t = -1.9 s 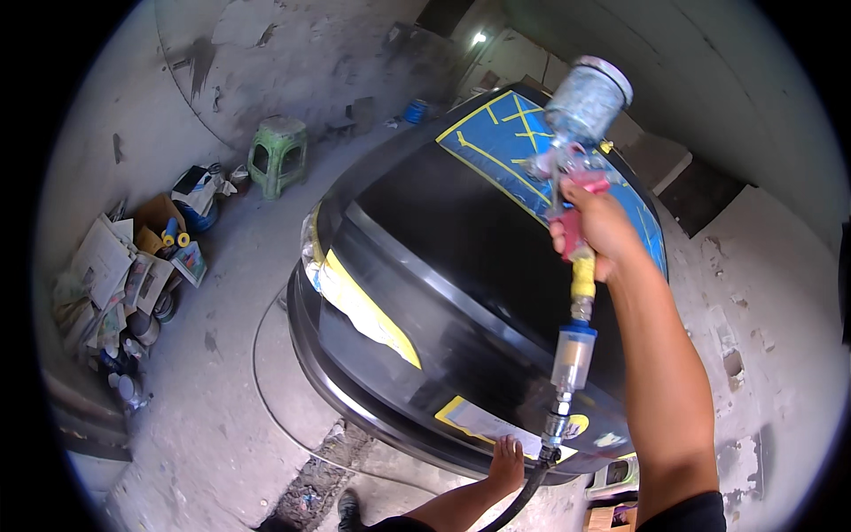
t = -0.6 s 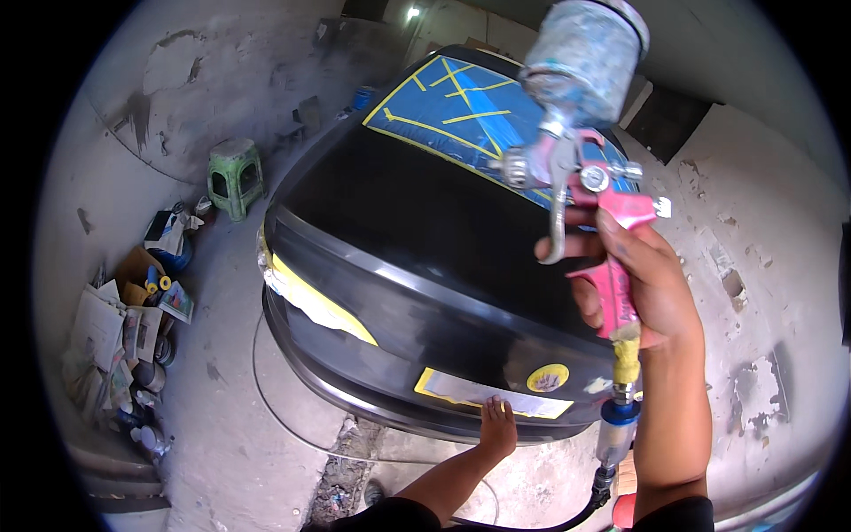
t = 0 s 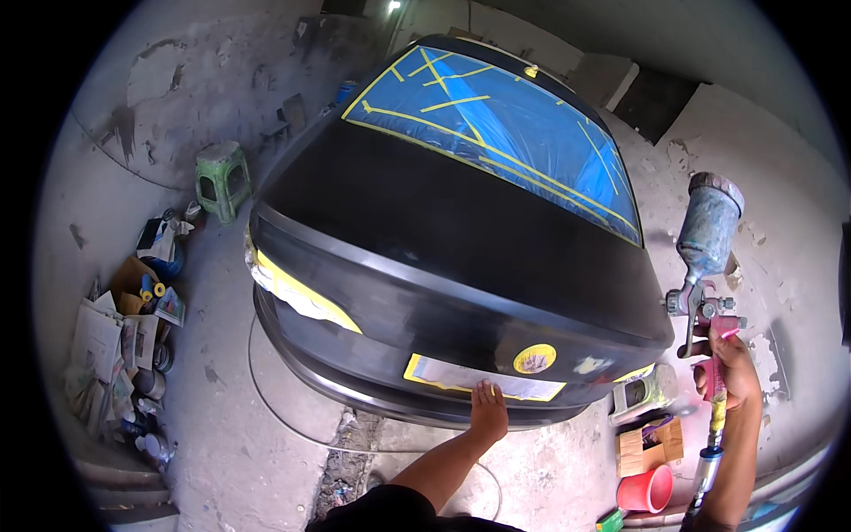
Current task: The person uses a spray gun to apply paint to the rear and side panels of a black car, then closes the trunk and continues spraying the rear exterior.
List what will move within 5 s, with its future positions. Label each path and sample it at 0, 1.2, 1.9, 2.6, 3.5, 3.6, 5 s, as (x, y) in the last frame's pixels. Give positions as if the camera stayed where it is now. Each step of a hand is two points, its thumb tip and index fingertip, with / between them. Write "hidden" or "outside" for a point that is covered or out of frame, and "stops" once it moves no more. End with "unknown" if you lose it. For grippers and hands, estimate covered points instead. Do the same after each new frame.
pink spray gun with paint cup: (702, 302) (686, 285) (536, 148) (731, 315) (710, 295) (710, 299) (701, 422)
left hand: (499, 407)/(494, 384) (497, 409)/(493, 385) (494, 408)/(490, 384) (490, 413)/(485, 382) (477, 411)/(475, 377) (478, 411)/(476, 377) (466, 410)/(464, 374)
right hand: (715, 325)/(701, 328) (702, 305)/(691, 315) (570, 182)/(558, 220) (733, 333)/(730, 343) (714, 328)/(700, 341) (716, 330)/(702, 342) (685, 431)/(675, 441)

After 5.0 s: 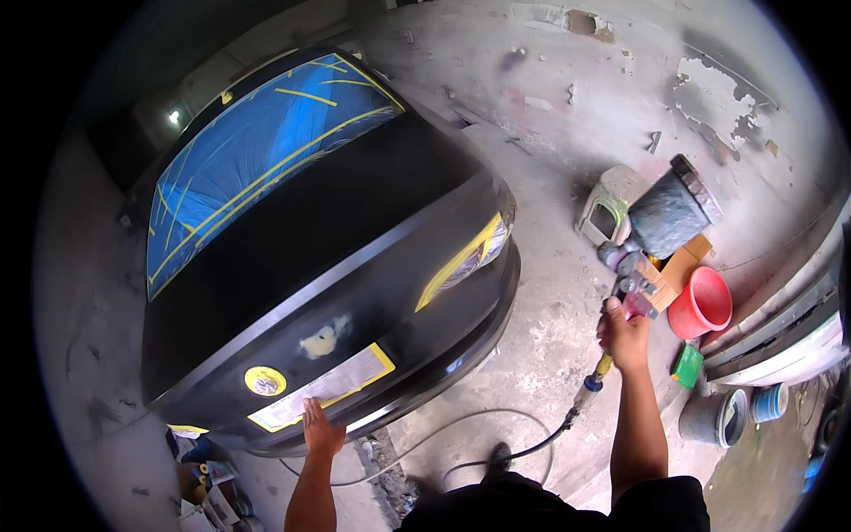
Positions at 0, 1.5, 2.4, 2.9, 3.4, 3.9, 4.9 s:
pink spray gun with paint cup: (634, 266) (430, 458) (419, 458) (546, 409) (427, 443) (488, 439) (549, 372)
black car trunk lid: (306, 299) (299, 309) (292, 309) (293, 315) (287, 308) (293, 301) (295, 299)
left hand: (340, 425)/(312, 400) (336, 419)/(308, 399) (330, 421)/(306, 401) (329, 423)/(306, 403) (325, 425)/(302, 404) stops
right hand: (608, 300)/(603, 324) (411, 489)/(416, 483) (410, 490)/(413, 481) (510, 438)/(499, 449) (413, 472)/(416, 476) (468, 457)/(460, 457) (535, 405)/(531, 412)

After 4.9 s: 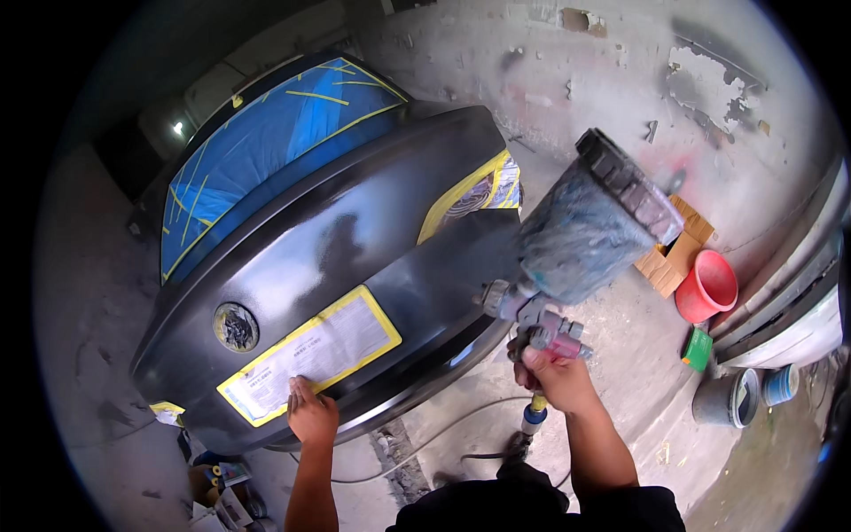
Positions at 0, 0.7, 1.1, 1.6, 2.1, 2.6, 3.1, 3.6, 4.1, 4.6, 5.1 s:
pink spray gun with paint cup: (539, 313) (587, 278) (606, 251) (384, 410) (291, 474) (264, 460) (222, 508) (147, 452) (124, 443) (107, 416) (96, 426)
black car trunk lid: (299, 279) (298, 281) (278, 290) (266, 305) (246, 324) (243, 325) (266, 321) hidden hidden hidden (260, 313)
left hand: (319, 399)/(297, 379) (318, 402)/(295, 381) (322, 396)/(300, 377) (335, 390)/(312, 369) (342, 385)/(322, 365) (338, 393)/(329, 370) (340, 399)/(332, 376) unknown
right hand: (527, 346)/(525, 359) (582, 309)/(570, 319) (595, 295)/(578, 305) (376, 459)/(383, 433) (298, 509)/(304, 492) (265, 495)/(281, 480) (225, 520)/(241, 510) (157, 481)/(169, 485) (134, 470)/(150, 472) (116, 450)/(133, 439) (109, 454)/(132, 461)

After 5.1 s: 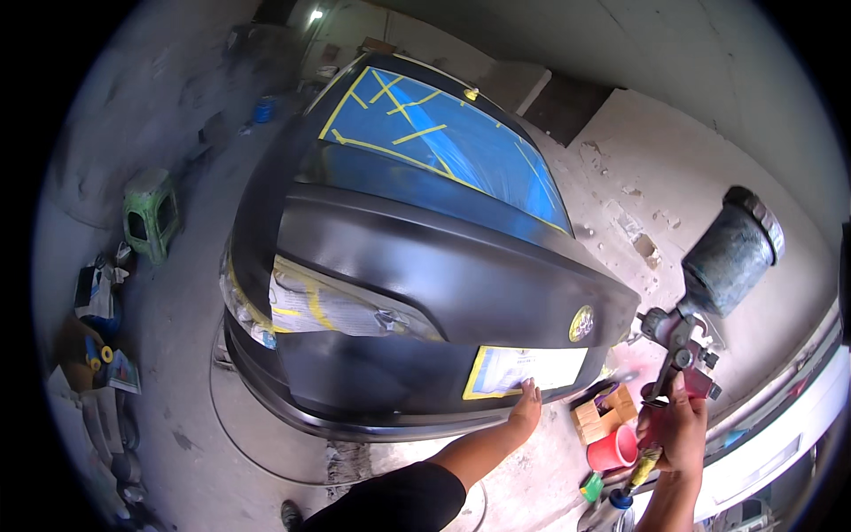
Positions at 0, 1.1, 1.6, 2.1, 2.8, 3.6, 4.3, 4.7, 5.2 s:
pink spray gun with paint cup: (685, 335) (645, 428) (659, 410) (626, 414) (635, 421) (637, 420) (649, 397) (662, 393) (654, 398)
black car trunk lid: (459, 293) (505, 310) (526, 312) (531, 316) (554, 317) (592, 296) (566, 301) (558, 302) (554, 304)
left hand: (530, 404)/(533, 385) (513, 401)/(522, 379) (508, 401)/(518, 379) (513, 403)/(522, 381) (526, 392)/(533, 373) (565, 335)/(553, 328) (537, 371)/(535, 349) (529, 372)/(530, 349) (528, 371)/(529, 348)
right hand: (680, 369)/(652, 388) (643, 447)/(616, 441) (652, 423)/(633, 427) (631, 430)/(614, 426) (632, 433)/(619, 431) (635, 435)/(622, 431) (651, 409)/(635, 413) (655, 402)/(645, 408) (652, 409)/(642, 416)

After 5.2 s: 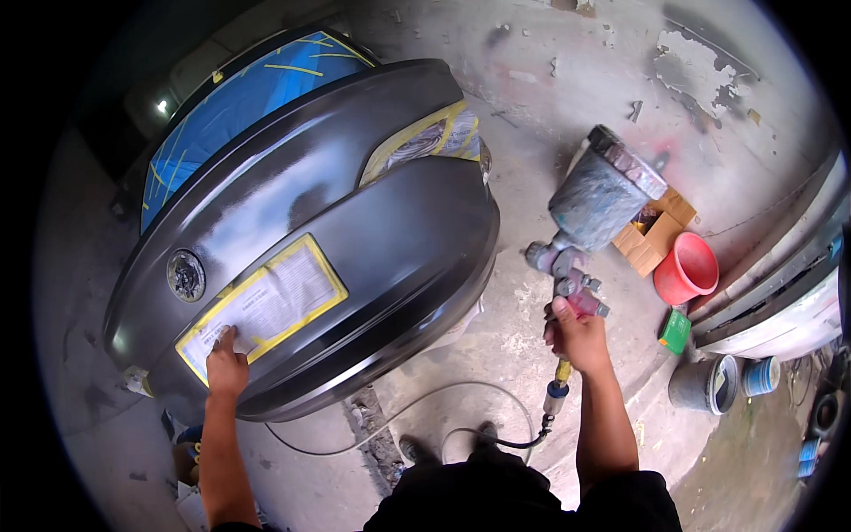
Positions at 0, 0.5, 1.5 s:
pink spray gun with paint cup: (568, 266) (541, 331) (533, 366)
black car trunk lid: (273, 239) (273, 239) (254, 252)
left hand: (234, 356)/(231, 330) (231, 357)/(231, 330) (228, 333)/(226, 326)
right hand: (559, 300)/(551, 315) (538, 356)/(538, 355) (505, 380)/(507, 371)

